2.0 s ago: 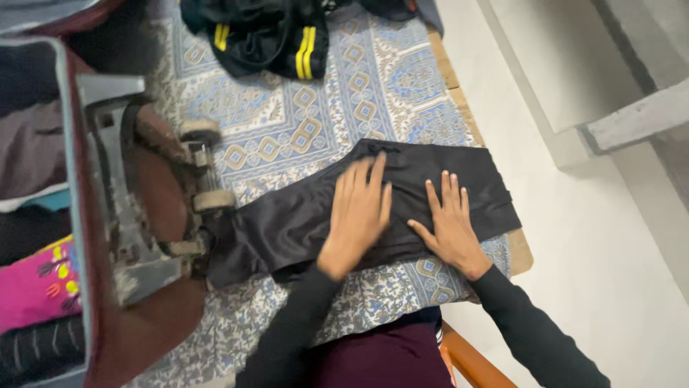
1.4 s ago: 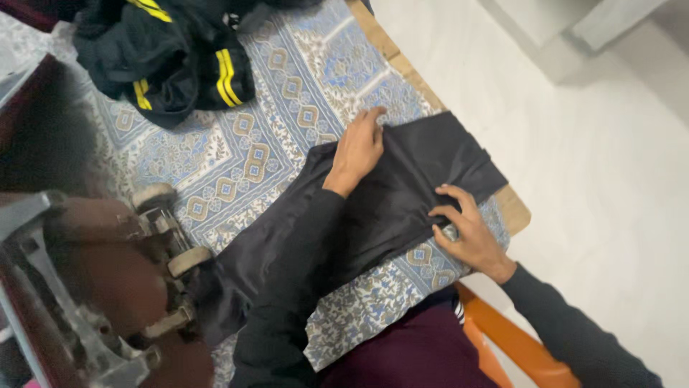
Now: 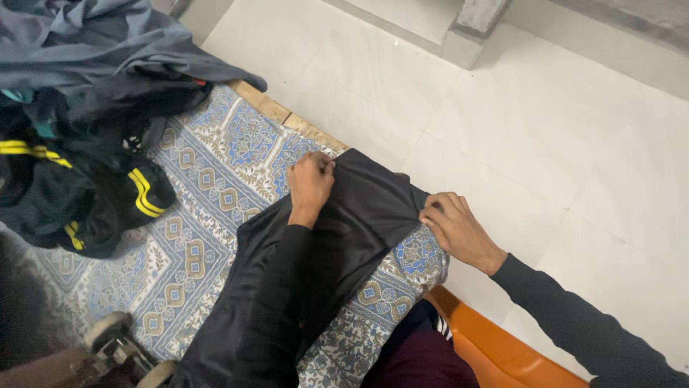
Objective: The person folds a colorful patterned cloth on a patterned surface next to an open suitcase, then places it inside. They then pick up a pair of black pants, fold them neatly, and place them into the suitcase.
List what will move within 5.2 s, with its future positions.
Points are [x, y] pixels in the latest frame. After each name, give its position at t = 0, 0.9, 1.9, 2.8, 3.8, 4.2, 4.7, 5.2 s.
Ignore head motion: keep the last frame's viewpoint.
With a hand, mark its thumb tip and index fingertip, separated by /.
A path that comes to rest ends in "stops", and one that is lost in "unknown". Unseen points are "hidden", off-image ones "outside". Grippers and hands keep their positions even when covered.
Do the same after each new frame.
black pants: [312, 253] [309, 262] [277, 281] [323, 229] [305, 227] [260, 225] [263, 253] [262, 243]
left hand: [334, 162]/[329, 163] [322, 261]/[312, 246] outside [277, 344]/[263, 327] [235, 336]/[230, 324] [94, 256]/[59, 250] [308, 358]/[278, 345] [265, 384]/[253, 351]
right hand: [424, 224]/[422, 217] [426, 217]/[425, 199] outside [489, 68]/[476, 64] [392, 127]/[386, 126] [245, 57]/[241, 54] [370, 182]/[366, 149] [397, 199]/[391, 196]

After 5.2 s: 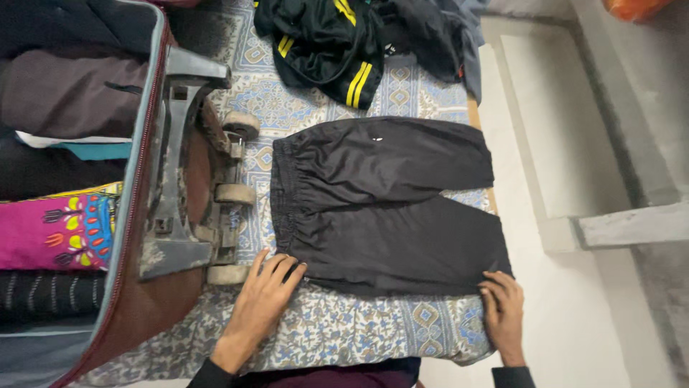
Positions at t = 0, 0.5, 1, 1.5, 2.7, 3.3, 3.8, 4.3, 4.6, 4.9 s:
black pants: [388, 207] [404, 219] [376, 220] [376, 214] [386, 220] [401, 224] [393, 216] [389, 219] [385, 225] [385, 225]
left hand: [281, 292]/[302, 262] [297, 313]/[300, 294] [284, 161]/[282, 145] [292, 165]/[287, 139] [285, 270]/[280, 249] [281, 308]/[287, 289] [281, 318]/[285, 300] [276, 310]/[274, 286] [301, 311]/[297, 281] [375, 255]/[377, 216]
right hand: [486, 291]/[484, 284] [489, 321]/[491, 304] [386, 195]/[399, 168] [373, 177]/[387, 152] [359, 157]/[387, 128] [285, 202]/[280, 169] [270, 208]/[270, 165] [285, 193]/[292, 159] [399, 255]/[412, 221] [446, 293]/[477, 262]

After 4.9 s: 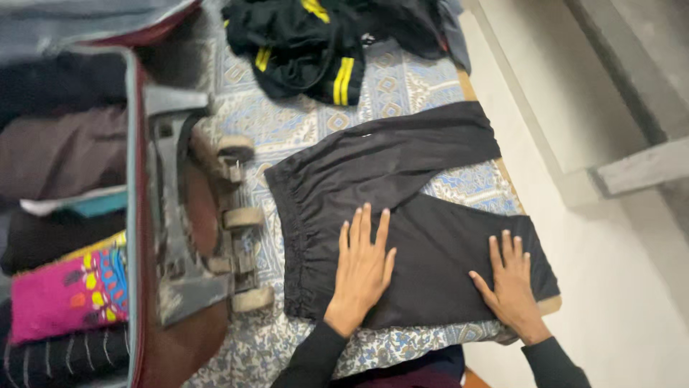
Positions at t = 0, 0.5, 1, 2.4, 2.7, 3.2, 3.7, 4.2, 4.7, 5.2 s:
black pants: [398, 221] [398, 221] [393, 213] [385, 197] [383, 209] [388, 204] [385, 195] [383, 208] stops
left hand: [393, 252]/[387, 213] [398, 263]/[392, 222] [342, 162]/[335, 137] [317, 146]/[313, 124] [417, 185]/[415, 170] [425, 194]/[423, 179] [313, 169]/[294, 146] [312, 174]/[287, 151] [316, 186]/[297, 159] [346, 243]/[322, 207]
right hand: [474, 274]/[497, 236] [491, 283]/[511, 253] [504, 125]/[503, 116] [476, 85]/[485, 79] [474, 112]/[477, 120] [493, 89]/[508, 84] [319, 171]/[307, 137] [313, 171]/[304, 137] [349, 204]/[341, 170] [371, 251]/[370, 209]

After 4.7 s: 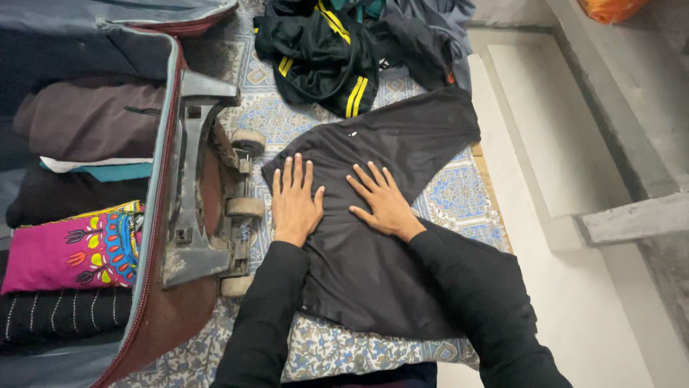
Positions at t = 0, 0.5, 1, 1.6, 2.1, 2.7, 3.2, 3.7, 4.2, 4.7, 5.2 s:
left hand: [322, 188]/[307, 160] [343, 246]/[325, 208] [341, 258]/[319, 220] [345, 275]/[327, 237] [401, 225]/[410, 208] [405, 223]/[416, 202] [434, 219]/[435, 215] [429, 214]/[431, 213] [429, 220]/[429, 216] [529, 258]/[532, 243] [530, 264]/[523, 240]
right hand: [351, 210]/[348, 176] [366, 257]/[370, 216] [377, 264]/[383, 223] [416, 284]/[422, 249] [499, 254]/[506, 254] [515, 263]/[517, 254] [510, 273]/[511, 269] [539, 245]/[539, 252] [518, 301]/[507, 291] [518, 325]/[522, 307] [534, 348]/[532, 340]

